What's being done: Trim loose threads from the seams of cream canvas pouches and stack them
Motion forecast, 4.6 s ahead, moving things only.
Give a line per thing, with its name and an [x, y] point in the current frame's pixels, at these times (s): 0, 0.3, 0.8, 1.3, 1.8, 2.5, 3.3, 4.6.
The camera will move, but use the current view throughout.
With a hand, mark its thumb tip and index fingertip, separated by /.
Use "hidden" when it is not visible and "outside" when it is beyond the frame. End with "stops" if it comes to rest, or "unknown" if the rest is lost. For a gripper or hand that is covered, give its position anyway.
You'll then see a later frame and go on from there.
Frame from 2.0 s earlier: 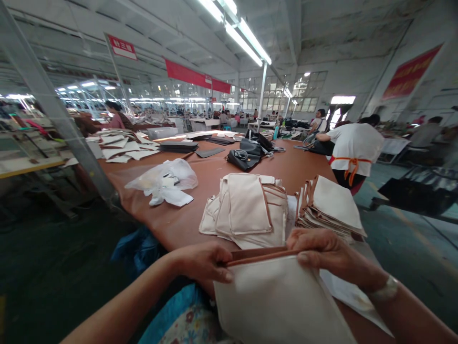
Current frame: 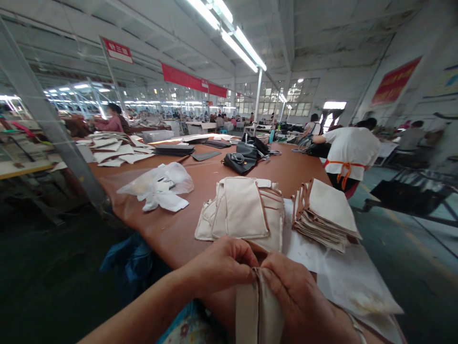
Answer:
cream canvas pouch with brown trim: [258, 308] [267, 306] [275, 311] [274, 313] [274, 317] [272, 321] [280, 327] [288, 322]
left hand: [256, 284]/[258, 281] [256, 281]/[260, 286] [256, 283]/[264, 289] [271, 289]/[265, 294] [260, 294]/[267, 298] [281, 296]/[269, 307] [283, 304]/[261, 288] [266, 274]/[267, 285]
right hand: [266, 273]/[265, 292] [268, 261]/[277, 282] [269, 275]/[278, 287] [270, 278]/[277, 292] [276, 288]/[271, 291] [302, 310]/[289, 305] [285, 286]/[285, 304] [288, 288]/[291, 303]

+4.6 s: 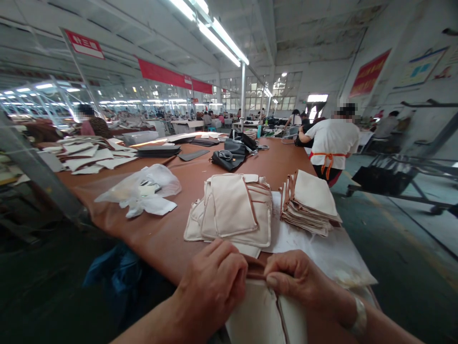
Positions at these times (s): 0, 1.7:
left hand: [244, 269]/[247, 278] [218, 206]/[206, 200]

